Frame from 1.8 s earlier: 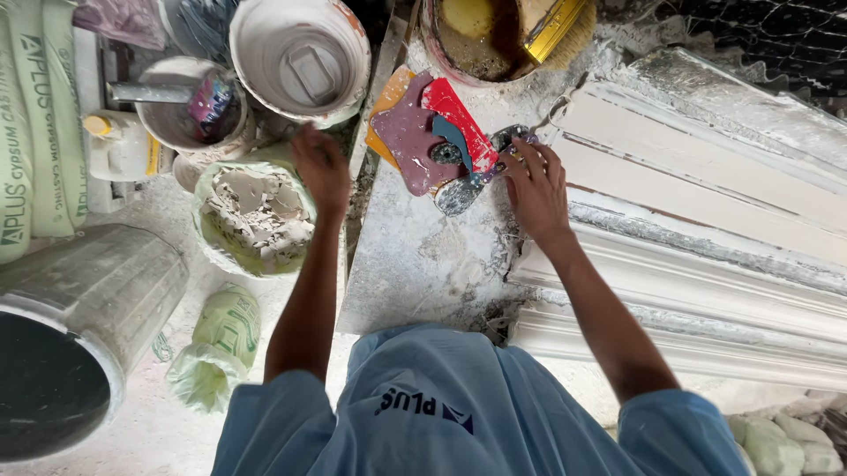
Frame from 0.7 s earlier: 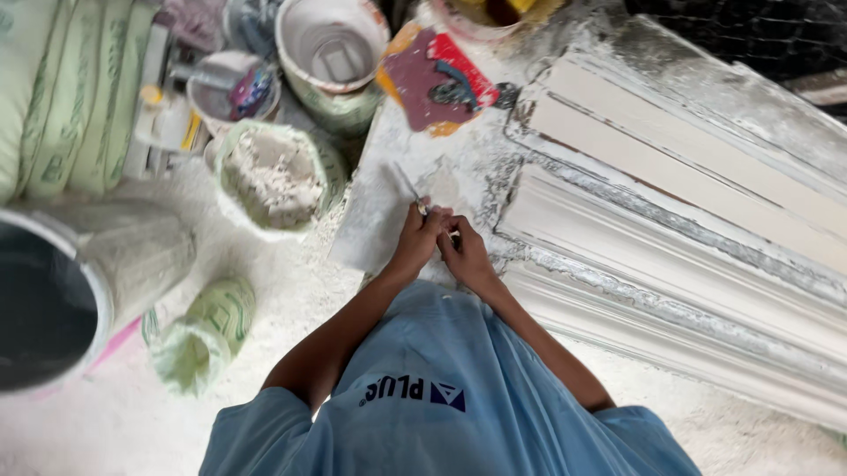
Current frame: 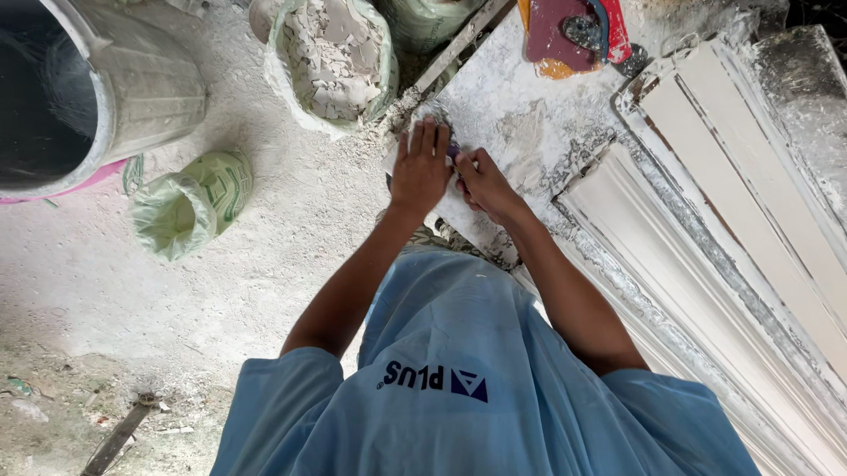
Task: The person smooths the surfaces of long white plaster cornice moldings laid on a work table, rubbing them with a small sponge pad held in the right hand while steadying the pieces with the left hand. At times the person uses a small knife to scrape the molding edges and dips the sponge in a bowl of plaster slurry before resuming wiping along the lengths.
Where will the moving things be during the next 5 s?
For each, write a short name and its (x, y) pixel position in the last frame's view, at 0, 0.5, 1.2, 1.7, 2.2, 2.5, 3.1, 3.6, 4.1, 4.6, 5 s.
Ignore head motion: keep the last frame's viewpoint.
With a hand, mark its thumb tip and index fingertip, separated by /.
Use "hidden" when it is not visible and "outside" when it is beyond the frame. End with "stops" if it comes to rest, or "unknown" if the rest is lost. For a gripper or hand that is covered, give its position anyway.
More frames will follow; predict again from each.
putty knife with purple handle: (450, 152) (440, 100) (496, 202) (494, 154) (545, 122) (555, 119) (559, 127) (582, 107) (578, 102) stops
left hand: (452, 166)/(443, 123) (446, 136)/(424, 91) (488, 208)/(486, 166) (501, 168)/(500, 178) (527, 160)/(553, 115) (534, 155)/(568, 122) (539, 155)/(574, 132) (555, 144)/(590, 118) (557, 137)/(588, 116) (562, 136)/(601, 109) (567, 127)/(600, 109)
right hand: (459, 155)/(461, 167) (461, 143)/(465, 118) (500, 217)/(511, 202) (493, 204)/(482, 194) (641, 192)/(627, 188) (636, 127)/(641, 106) (625, 113)/(621, 106) (629, 121)/(629, 114) (627, 119)/(632, 110) stops

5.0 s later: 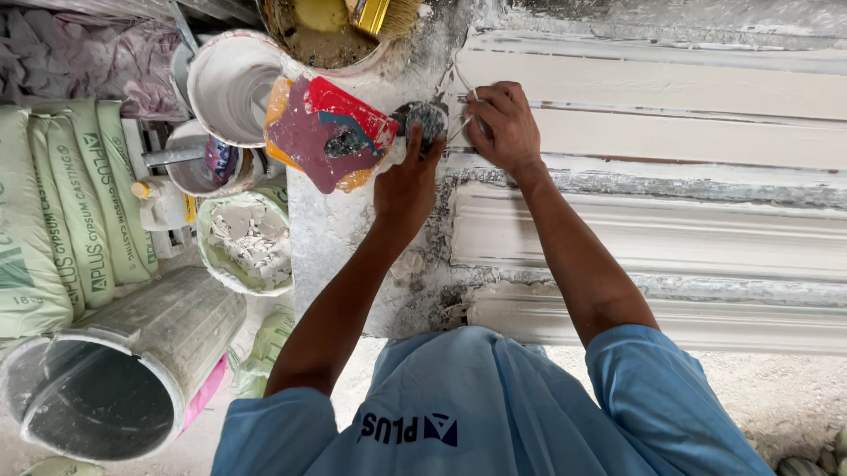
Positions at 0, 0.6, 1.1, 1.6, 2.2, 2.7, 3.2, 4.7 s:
putty knife with purple handle: (420, 136) (429, 118) (429, 106) (431, 95) (431, 87) (437, 85) (414, 89) (449, 59)
left hand: (426, 166)/(442, 130) (440, 143)/(450, 115) (432, 136)/(447, 103) (436, 122)/(450, 96) (440, 110)/(450, 84) (437, 120)/(449, 80) (429, 100)/(426, 92) (435, 76)/(450, 61)
right hand: (474, 120)/(471, 112) (475, 113)/(473, 96) (465, 74)/(472, 81) (492, 95)/(497, 97) (490, 92)/(495, 93) (492, 94)/(495, 93) (491, 95)/(497, 94) (633, 131)/(687, 101)

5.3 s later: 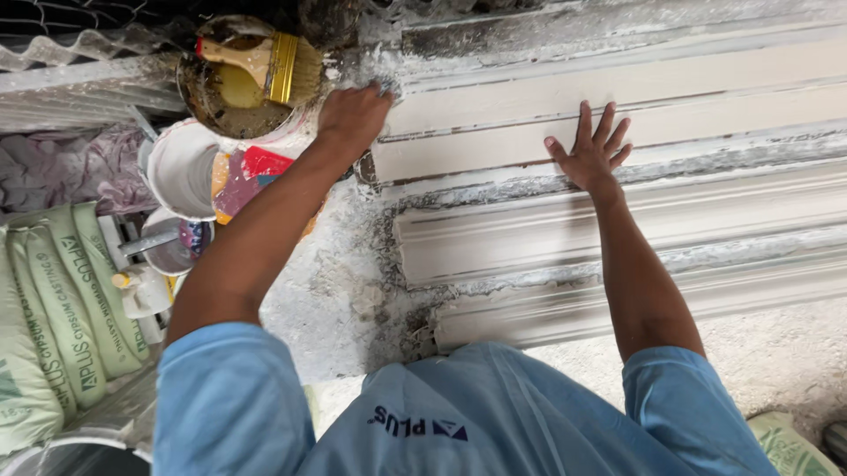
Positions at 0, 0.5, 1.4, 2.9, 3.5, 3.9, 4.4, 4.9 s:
putty knife with purple handle: (377, 94) (374, 98) (388, 83) (400, 95) (422, 87) (460, 84) (482, 78) (464, 81)
left hand: (368, 112)/(377, 104) (375, 111)/(387, 110) (373, 97)/(383, 97) (381, 112)/(415, 108) (405, 100)/(432, 99) (449, 99)/(469, 91) (468, 87)/(497, 92) (465, 91)/(491, 92)
right hand: (543, 142)/(587, 104) (544, 143)/(584, 106) (540, 136)/(580, 99) (581, 138)/(615, 94) (582, 139)/(617, 93) (580, 134)/(615, 90) (580, 138)/(614, 91) (579, 143)/(614, 97)

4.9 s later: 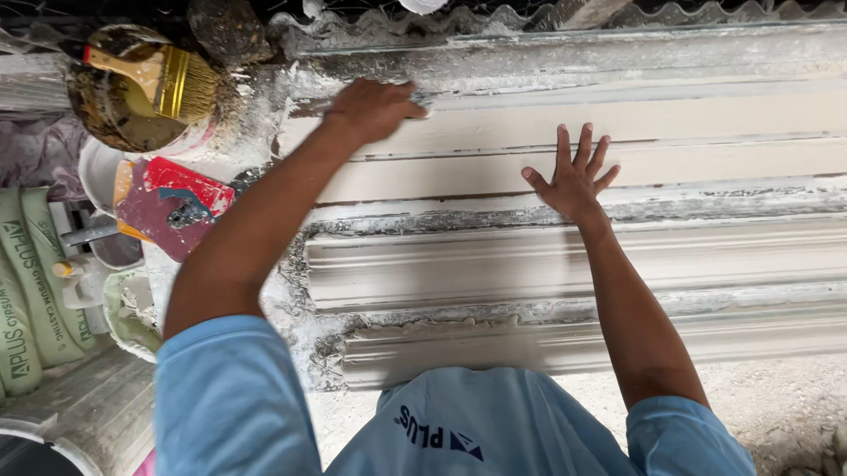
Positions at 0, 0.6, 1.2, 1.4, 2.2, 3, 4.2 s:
putty knife with purple handle: (404, 100) (356, 109) (376, 104) (458, 95) (406, 101) (468, 93) (487, 102)
left hand: (404, 111)/(432, 114) (341, 123)/(377, 126) (376, 118)/(395, 119) (464, 113)/(472, 106) (393, 119)/(425, 115) (481, 105)/(484, 100) (492, 121)/(500, 123)
right hand: (522, 174)/(562, 129) (520, 174)/(561, 128) (516, 176)/(555, 131) (517, 173)/(556, 128) (505, 168)/(544, 123) (627, 153)/(664, 108) (632, 160)/(671, 115)

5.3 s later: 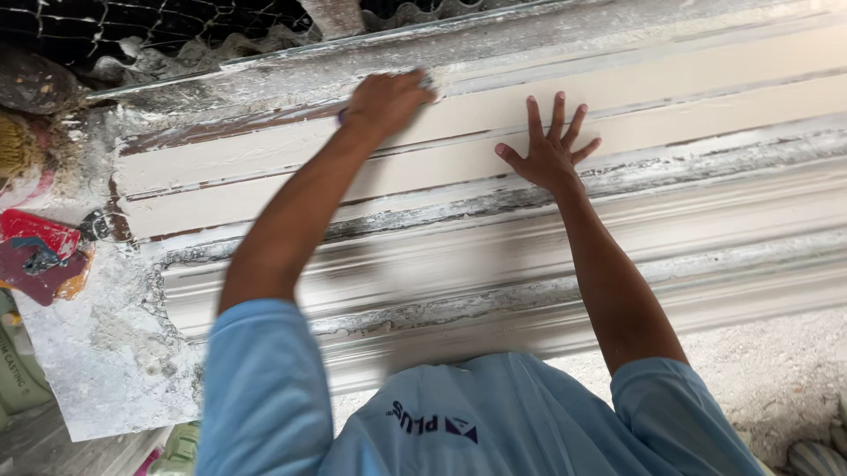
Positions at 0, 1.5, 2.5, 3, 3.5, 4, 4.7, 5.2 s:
putty knife with purple handle: (409, 90) (451, 75) (447, 88) (443, 88) (424, 100) (454, 89) (593, 54) (586, 69)
left hand: (426, 105)/(426, 95) (437, 87)/(466, 84) (444, 97)/(469, 98) (439, 97)/(459, 98) (435, 108)/(451, 112) (447, 98)/(468, 101) (593, 70)/(605, 72) (582, 83)/(595, 86)
right hand: (496, 152)/(531, 101) (640, 106)/(665, 71) (640, 125)/(681, 72) (642, 127)/(682, 75) (639, 128)/(680, 77) (638, 129)/(679, 78) (636, 128)/(676, 77) (627, 125)/(663, 76)

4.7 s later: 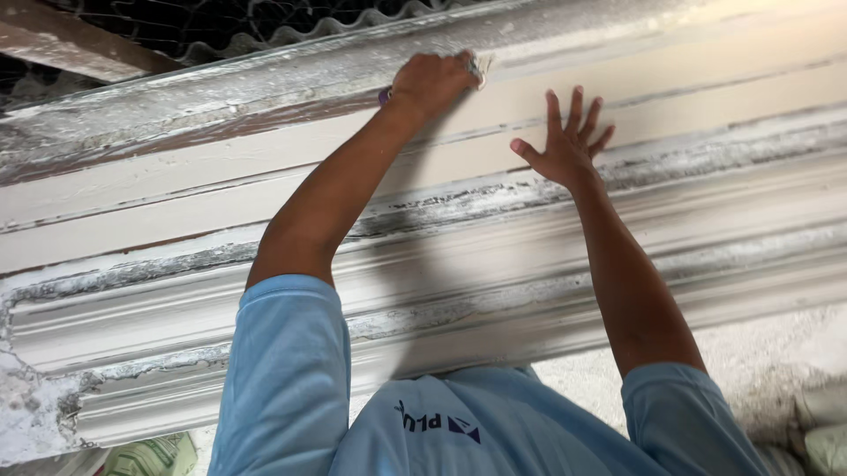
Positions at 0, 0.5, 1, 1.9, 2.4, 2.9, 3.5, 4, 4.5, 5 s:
putty knife with purple handle: (455, 74) (456, 88) (471, 78) (491, 72) (540, 56) (509, 72) (598, 59) (535, 52) (523, 52) (532, 56)
left hand: (456, 91)/(472, 91) (451, 103)/(469, 104) (452, 95)/(486, 94) (482, 83)/(508, 84) (535, 65)/(561, 67) (512, 82)/(533, 85) (589, 74)/(606, 73) (529, 61)/(554, 69) (518, 65)/(548, 65) (533, 58)/(550, 63)
right hand: (511, 147)/(552, 93) (498, 145)/(538, 93) (636, 101)/(670, 56) (641, 121)/(682, 61) (643, 121)/(685, 61) (642, 119)/(683, 58) (638, 118)/(681, 57) (636, 120)/(680, 59) (628, 117)/(671, 57) (739, 88)/(785, 36)

